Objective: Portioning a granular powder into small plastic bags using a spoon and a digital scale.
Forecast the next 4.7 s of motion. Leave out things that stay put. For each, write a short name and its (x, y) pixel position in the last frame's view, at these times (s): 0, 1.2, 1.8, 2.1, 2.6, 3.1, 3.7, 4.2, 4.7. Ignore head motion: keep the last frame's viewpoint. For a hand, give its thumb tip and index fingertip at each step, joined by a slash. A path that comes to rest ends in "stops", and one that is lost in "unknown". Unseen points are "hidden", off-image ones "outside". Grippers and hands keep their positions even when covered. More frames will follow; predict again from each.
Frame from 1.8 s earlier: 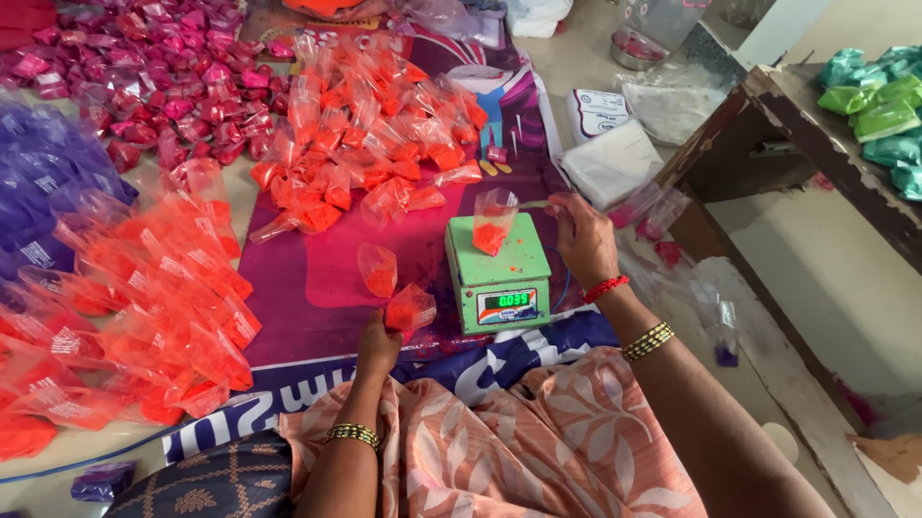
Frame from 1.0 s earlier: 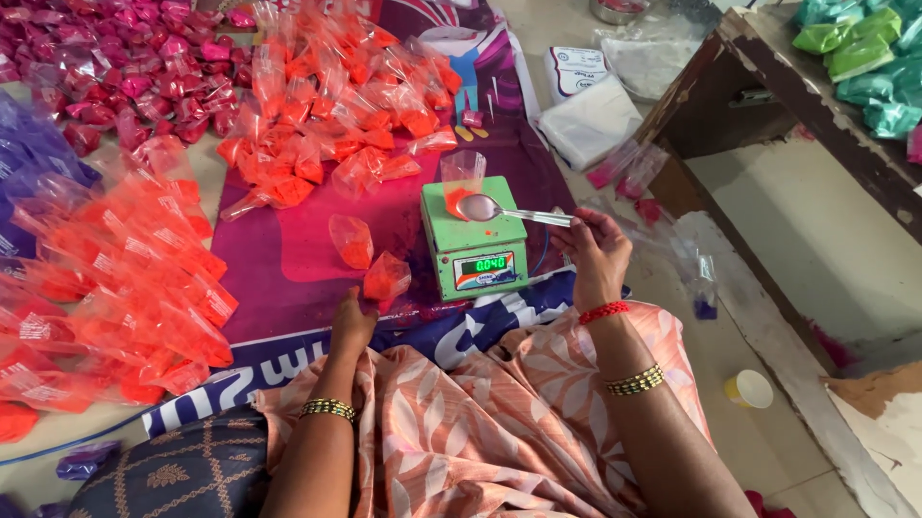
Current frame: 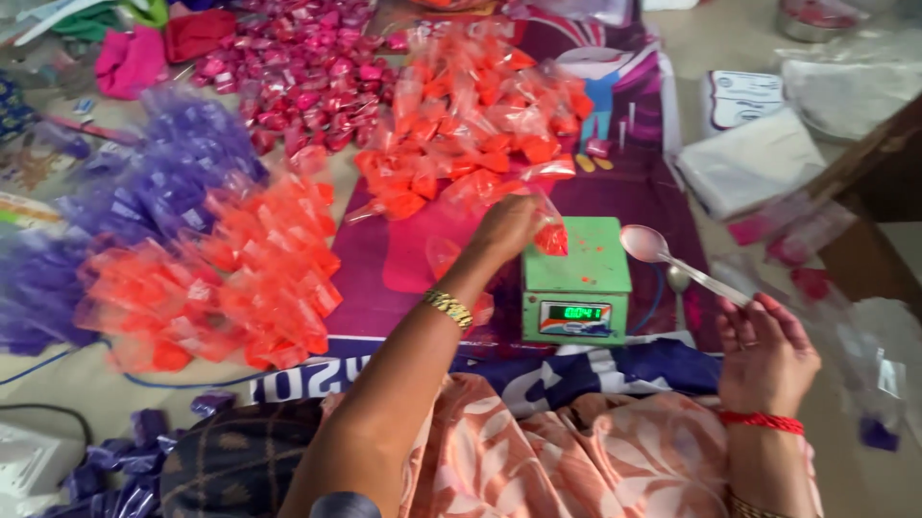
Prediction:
metal spoon: (683, 268) (680, 300) (672, 298) (665, 299) (656, 295) (655, 280) stops
small bag of orange powder: (369, 210) (369, 210) (366, 211) (361, 212) (372, 211) (383, 226) (413, 272) (418, 275) (434, 295)
left hand: (538, 216)/(536, 213) (360, 223)/(350, 228) (356, 227)/(351, 235) (352, 220)/(351, 233) (361, 197)/(353, 198) (371, 202)/(360, 208) (402, 254)/(398, 254) (407, 259)/(404, 255) (419, 298)/(417, 292)
right hand: (760, 308)/(763, 299) (771, 341)/(773, 333) (766, 334)/(764, 328) (758, 334)/(758, 327) (747, 325)/(743, 316) (738, 311)/(739, 301) (742, 303)/(741, 295) stops

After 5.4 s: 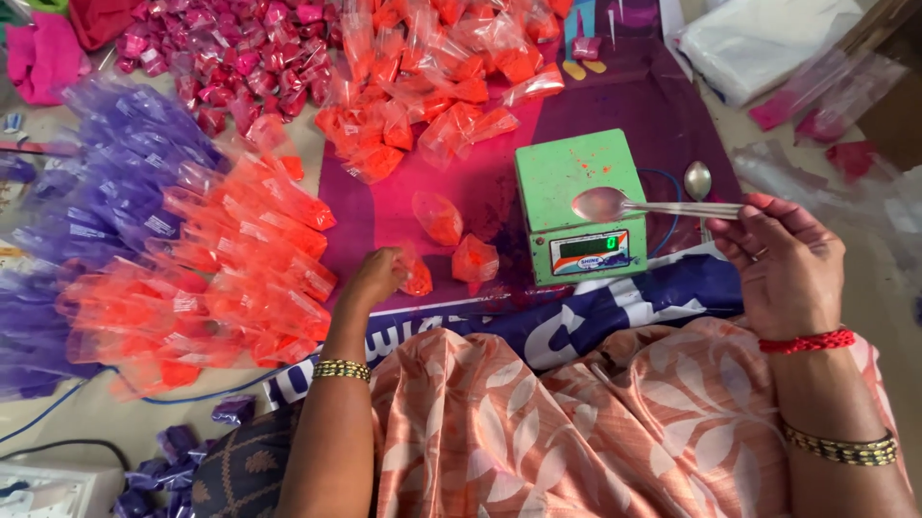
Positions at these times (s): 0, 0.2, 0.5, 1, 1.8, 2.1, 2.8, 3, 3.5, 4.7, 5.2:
metal spoon: (648, 207) (648, 210) (642, 210) (670, 181) (672, 177) (647, 171) (482, 228) (473, 241) (480, 249) (581, 134) (612, 113)
open bag of orange powder: (474, 262) (474, 262) (474, 262) (474, 262) (474, 262) (474, 262) (474, 262) (451, 250) (446, 256) (450, 266) (448, 270)
small bag of orange powder: (412, 273) (404, 267) (408, 265) (443, 215) (540, 143) stops
left hand: (411, 274)/(406, 265) (394, 258)/(395, 254) (407, 262)/(394, 254) (436, 186)/(433, 194) (518, 171)/(509, 151) (428, 267)/(431, 261) (456, 265)/(449, 254) (460, 262)/(450, 247) (456, 262)/(454, 257) (459, 265)/(442, 252) (459, 264)/(443, 252)
right hand: (753, 214)/(750, 202) (750, 214)/(749, 204) (745, 213)/(742, 201) (773, 206)/(775, 195) (771, 199)/(772, 190) (743, 182)/(745, 170) (500, 221)/(495, 212) (492, 238)/(486, 231) (507, 241)/(501, 234) (682, 151)/(672, 145) (709, 110)/(703, 109)

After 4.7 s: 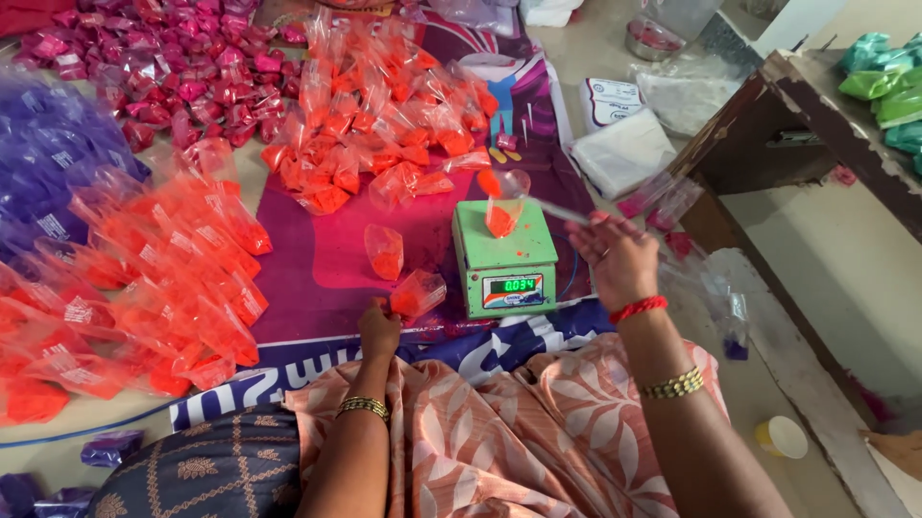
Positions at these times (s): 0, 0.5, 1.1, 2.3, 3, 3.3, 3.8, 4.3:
metal spoon: (536, 201) (556, 192) (555, 184) (584, 190) (557, 196) (463, 256) (422, 290) (419, 295)
open bag of orange powder: (418, 295) (417, 297) (417, 297) (412, 293) (414, 292) (406, 292) (404, 294) (398, 306)
left hand: (397, 312)/(381, 300) (398, 312)/(382, 299) (398, 310)/(384, 298) (385, 320)/(378, 310) (369, 328)/(359, 314) (368, 324)/(357, 309) (373, 318)/(370, 313) (372, 321)/(366, 315)
right hand: (604, 221)/(597, 217) (618, 199)/(614, 198) (610, 172)/(603, 174) (640, 224)/(639, 220) (612, 217)/(609, 211) (501, 248)/(497, 240) (444, 282)/(438, 273) (453, 279)/(447, 276)

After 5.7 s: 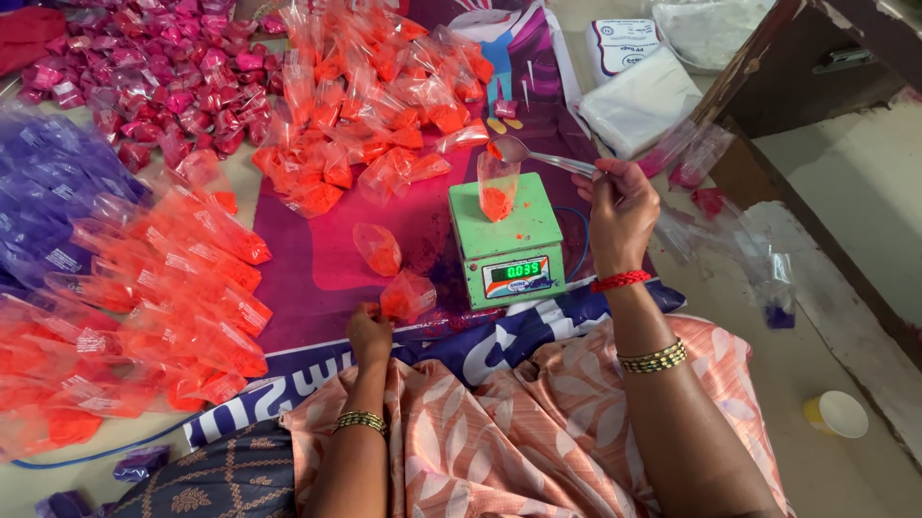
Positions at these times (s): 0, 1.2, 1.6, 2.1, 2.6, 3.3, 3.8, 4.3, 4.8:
metal spoon: (539, 157) (502, 200) (435, 271) (427, 284) (432, 273) (531, 157) (537, 158) stops
right hand: (599, 171)/(596, 166) (571, 192)/(563, 186) (462, 259)/(458, 248) (451, 276)/(445, 268) (474, 255)/(468, 254) (601, 173)/(599, 168) (596, 170)/(593, 164) (602, 175)/(601, 170) (611, 172)/(610, 168)

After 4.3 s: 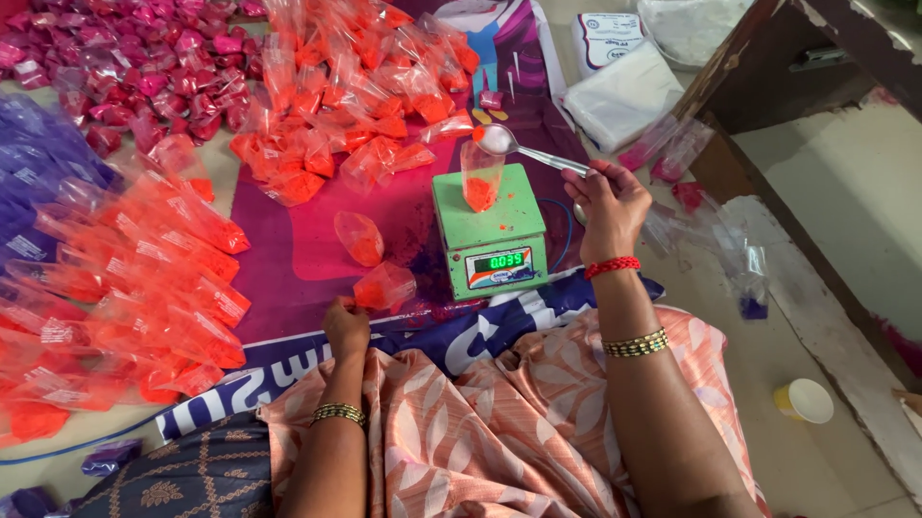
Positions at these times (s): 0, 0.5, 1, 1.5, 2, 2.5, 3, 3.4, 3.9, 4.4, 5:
metal spoon: (530, 152) (534, 148) (527, 144) (535, 139) (571, 130) (595, 149) (586, 167) (580, 186) (570, 188) (570, 193) (567, 197)
open bag of orange powder: (383, 288) (384, 287) (385, 284) (383, 286) (415, 301) stops
small bag of orange powder: (481, 178) (481, 178) (481, 178) (481, 178) (481, 178) (488, 182) (292, 194) (209, 174) (206, 191) stops
small bag of orange powder: (359, 239) (359, 239) (359, 239) (359, 239) (359, 239) (359, 239) (359, 239) (359, 239) (359, 239) (391, 262) (401, 247)
left hand: (359, 307)/(353, 304) (360, 306)/(354, 304) (360, 305)/(356, 301) (357, 308)/(353, 303) (381, 250)/(370, 228) (477, 176)/(475, 177) (279, 168)/(273, 169) (193, 154)/(189, 149) (382, 234)/(367, 240) (388, 256)/(386, 254) (286, 201)/(272, 199)
right hand: (593, 169)/(592, 164) (602, 166)/(601, 163) (580, 159)/(575, 153) (598, 160)/(596, 152) (643, 173)/(646, 165) (672, 182)/(677, 175) (667, 189)/(671, 181) (663, 206)/(670, 199) (655, 204)/(656, 195) stops

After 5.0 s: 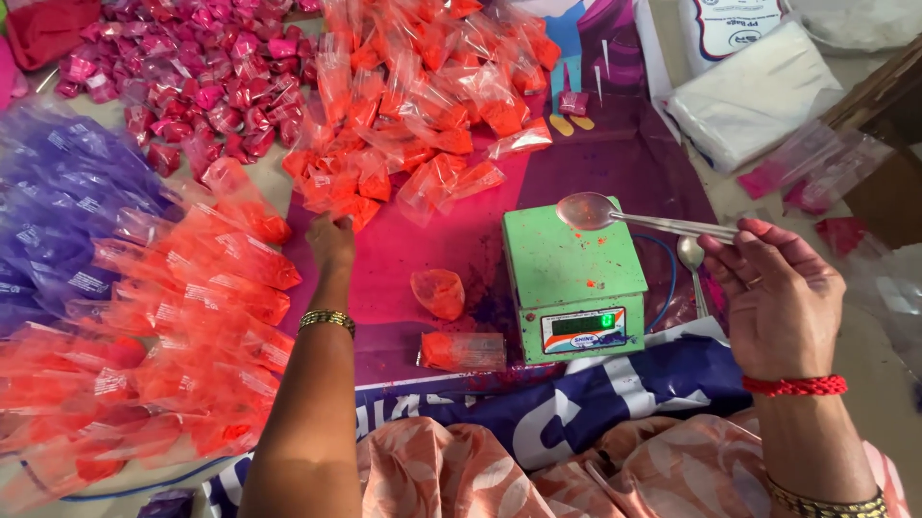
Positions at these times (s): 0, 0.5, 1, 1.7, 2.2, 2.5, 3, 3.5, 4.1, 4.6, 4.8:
metal spoon: (640, 220) (642, 215) (638, 223) (639, 222) (643, 221) (644, 218) (641, 218) (643, 217) (640, 203) (645, 195) (648, 194)
small bag of orange powder: (351, 213) (344, 244) (376, 295) (378, 300) (385, 291) (386, 284) (403, 293) (412, 301) (448, 277) (547, 232) (547, 231)
left hand: (345, 216)/(333, 214) (330, 210)/(329, 205) (372, 273)/(364, 271) (372, 274)/(368, 283) (382, 298)/(372, 286) (375, 268)/(374, 267) (409, 285)/(393, 279) (402, 304)/(392, 297) (430, 248)/(422, 247) (540, 219)/(535, 212) (501, 245)/(495, 222)
right hand: (749, 238)/(749, 226) (749, 233)/(752, 222) (745, 230)/(745, 221) (746, 226)/(745, 220) (752, 227)/(754, 217) (752, 224)/(752, 216) (748, 221)/(750, 214) (745, 220)/(747, 211) (744, 217)/(745, 207) (752, 215)/(751, 206) (751, 213)/(750, 207)

